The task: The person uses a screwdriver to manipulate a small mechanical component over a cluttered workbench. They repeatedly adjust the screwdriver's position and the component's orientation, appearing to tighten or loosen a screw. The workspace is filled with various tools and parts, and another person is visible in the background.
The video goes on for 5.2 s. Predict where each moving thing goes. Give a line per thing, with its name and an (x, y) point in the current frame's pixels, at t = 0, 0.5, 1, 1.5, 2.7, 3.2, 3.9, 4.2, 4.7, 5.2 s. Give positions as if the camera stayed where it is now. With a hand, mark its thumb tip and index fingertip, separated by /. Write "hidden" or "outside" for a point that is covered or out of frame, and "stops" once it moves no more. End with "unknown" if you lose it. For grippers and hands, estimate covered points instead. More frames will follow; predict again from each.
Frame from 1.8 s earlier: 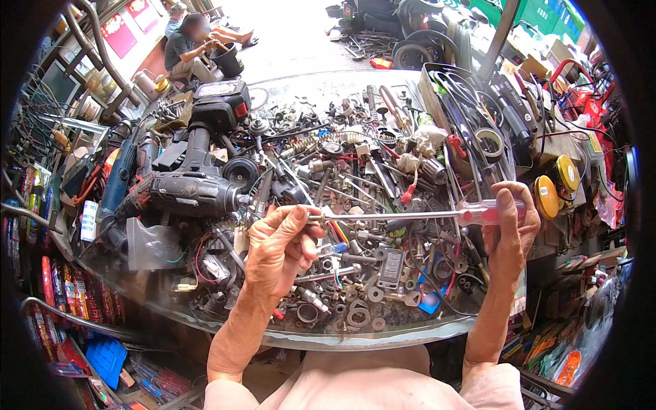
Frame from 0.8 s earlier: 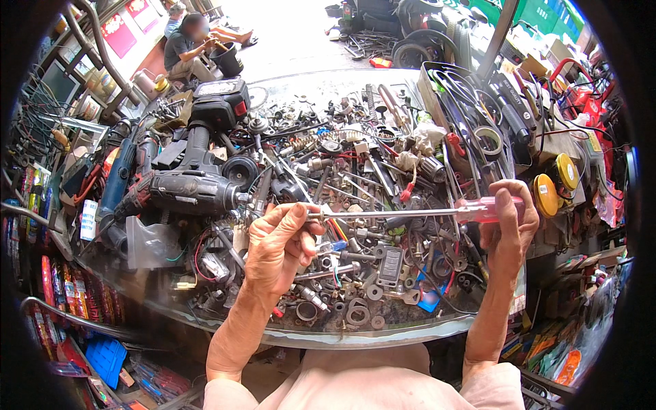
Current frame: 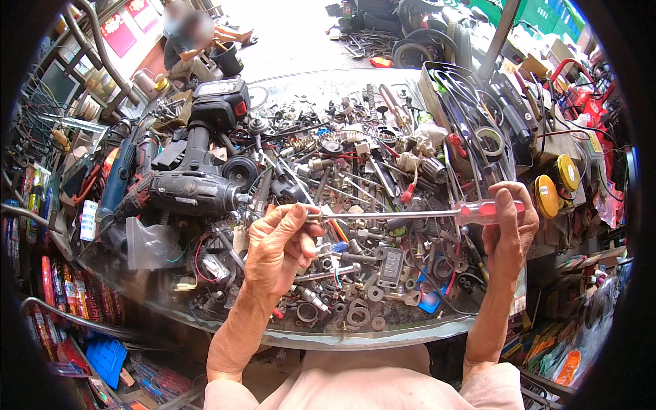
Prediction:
right hand: (504, 192)/(496, 191) (501, 196)/(497, 189) (505, 191)/(497, 189) (502, 197)/(498, 187) (499, 193)/(493, 194) (495, 193)/(489, 195) (499, 204)/(499, 185) (499, 199)/(500, 187) (502, 200)/(502, 184) (504, 197)/(498, 191)

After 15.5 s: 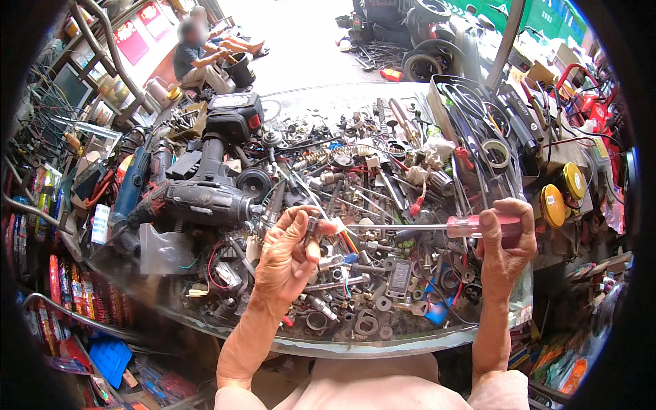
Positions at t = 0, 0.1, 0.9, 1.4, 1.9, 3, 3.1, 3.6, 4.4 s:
long screwdriver with red translucent handle: (433, 227) (430, 226) (446, 208) (442, 228) (440, 225) (434, 230) (434, 228) (431, 225) (424, 229)
small cylindrical metal component: (310, 228) (313, 228) (321, 219) (327, 223) (331, 230) (329, 237) (329, 236) (326, 235) (319, 229)
left hand: (293, 215)/(309, 209) (296, 216)/(312, 207) (307, 223)/(322, 208) (313, 225)/(328, 212) (313, 226)/(332, 220) (317, 231)/(334, 229) (316, 230)/(333, 229) (312, 226)/(330, 229) (306, 223)/(323, 224)
right hand: (485, 215)/(498, 207) (480, 217)/(495, 208) (512, 204)/(516, 206) (529, 202)/(523, 204) (526, 203)/(522, 205) (515, 203)/(511, 201) (516, 203)/(512, 198) (518, 205)/(511, 199) (510, 200)/(500, 196)

